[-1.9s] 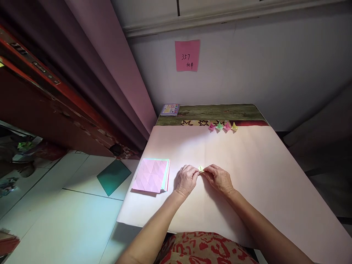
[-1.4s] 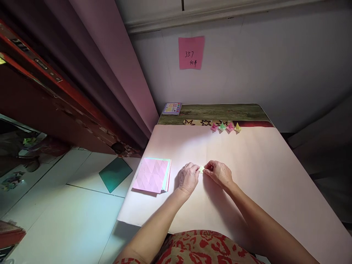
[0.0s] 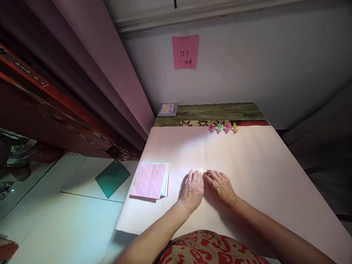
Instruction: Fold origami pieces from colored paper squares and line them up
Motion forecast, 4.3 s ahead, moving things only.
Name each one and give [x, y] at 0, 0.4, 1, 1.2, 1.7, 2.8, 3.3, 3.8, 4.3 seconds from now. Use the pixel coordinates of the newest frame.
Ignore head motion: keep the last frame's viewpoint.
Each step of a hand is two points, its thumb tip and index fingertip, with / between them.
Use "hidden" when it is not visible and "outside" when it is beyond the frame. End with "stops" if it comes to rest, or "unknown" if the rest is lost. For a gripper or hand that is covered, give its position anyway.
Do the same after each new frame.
pale yellow origami piece: [201, 171] [202, 172] [201, 173] [204, 174] [209, 175] [207, 171] [204, 169] [211, 172] [212, 174]
left hand: [198, 186]/[203, 174] [197, 187]/[202, 175] [199, 176]/[194, 170] [203, 172]/[202, 173] [211, 165]/[208, 167] [210, 174]/[211, 172] [200, 172]/[204, 166] [205, 177]/[211, 169] [214, 176]/[215, 168]
right hand: [211, 179]/[205, 177] [205, 173]/[206, 173] [202, 175]/[208, 177] [203, 179]/[208, 177] [211, 168]/[213, 171] [212, 170]/[214, 165] [212, 180]/[210, 174] [216, 178]/[216, 174] [222, 179]/[217, 176]

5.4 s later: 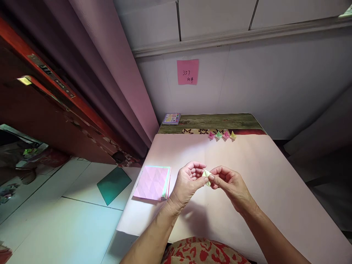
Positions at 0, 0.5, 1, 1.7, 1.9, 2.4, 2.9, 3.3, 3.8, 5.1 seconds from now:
left hand: [212, 177]/[205, 168] [214, 175]/[209, 178] [209, 172]/[205, 172] [213, 181]/[210, 178] [215, 180]/[212, 181] [214, 176]/[208, 166] [211, 175]/[207, 176] [208, 173]/[203, 173] [211, 179]/[205, 178] [209, 176]/[201, 171]
right hand: [210, 176]/[210, 178] [211, 174]/[212, 178] [212, 180]/[211, 174] [213, 181]/[211, 179] [213, 179]/[212, 181] [213, 178]/[216, 173] [213, 176]/[211, 170] [211, 180]/[210, 183] [214, 184]/[215, 184] [213, 175]/[211, 177]

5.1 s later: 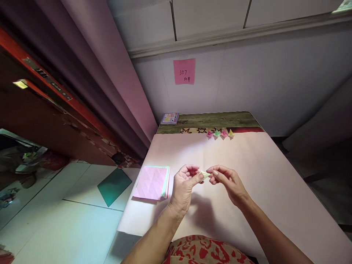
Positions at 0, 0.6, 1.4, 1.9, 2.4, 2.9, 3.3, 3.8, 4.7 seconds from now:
left hand: [206, 174]/[198, 170] [208, 177]/[205, 180] [192, 179]/[190, 170] [200, 170]/[201, 170] [195, 174]/[196, 175] [197, 170]/[197, 170] [197, 176]/[199, 176] [196, 174]/[199, 174] [199, 171]/[198, 173]
right hand: [210, 174]/[208, 175] [209, 177]/[208, 179] [219, 178]/[219, 174] [208, 169]/[206, 166] [211, 175]/[208, 175] [210, 175]/[207, 171] [208, 178]/[206, 180] [209, 178]/[208, 181] [210, 177]/[208, 179]

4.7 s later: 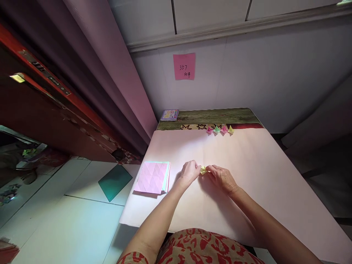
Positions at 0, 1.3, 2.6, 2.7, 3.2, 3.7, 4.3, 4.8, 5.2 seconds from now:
pale yellow origami piece: [203, 170] [202, 130] stops
left hand: [198, 166]/[197, 168] [190, 164]/[190, 162] stops
right hand: [209, 171]/[207, 173] [204, 132]/[203, 131] [201, 131]/[202, 132] [202, 131]/[203, 131] [207, 131]/[209, 131] [207, 131]/[208, 131] [200, 132]/[201, 132] [203, 135]/[203, 136] [208, 170]/[207, 174]

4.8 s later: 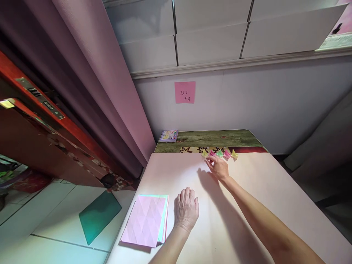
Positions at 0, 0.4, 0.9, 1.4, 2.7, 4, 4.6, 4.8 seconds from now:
pink paper square: [144, 220] [144, 220] [144, 220] [150, 222] [206, 228] [202, 222] stops
left hand: [195, 199]/[195, 195] [196, 200]/[195, 197] [203, 221]/[201, 211] [154, 254]/[156, 241] [191, 251]/[196, 247] [207, 255]/[210, 245] stops
right hand: [208, 162]/[207, 162] [218, 209]/[217, 215] [219, 221]/[219, 219] [221, 221]/[220, 220] [236, 229]/[231, 216] [209, 227]/[218, 217] [212, 232]/[217, 224] [212, 229]/[216, 223]

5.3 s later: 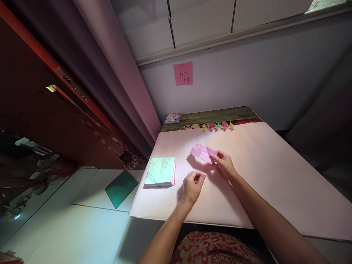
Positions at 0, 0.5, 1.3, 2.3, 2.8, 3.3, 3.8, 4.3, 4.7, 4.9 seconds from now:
pink paper square: [203, 154] [198, 157] [198, 157] [202, 162] [203, 161] [206, 163] [205, 162] [211, 163] [217, 168] [216, 168]
left hand: [203, 175]/[203, 176] [199, 158]/[196, 159] [202, 160]/[205, 161] [194, 159]/[197, 158] [199, 161]/[197, 158] [202, 161]/[206, 165] [203, 164]/[205, 163] [210, 165]/[209, 168] [213, 167]/[211, 171] [214, 167]/[212, 171]
right hand: [211, 154]/[211, 157] [214, 158]/[209, 151] [208, 160]/[210, 161] [209, 162]/[211, 167] [208, 163]/[208, 167] [208, 161]/[209, 165] [208, 161]/[209, 165] [210, 162]/[207, 161] [211, 157]/[213, 161] [212, 155]/[214, 158]

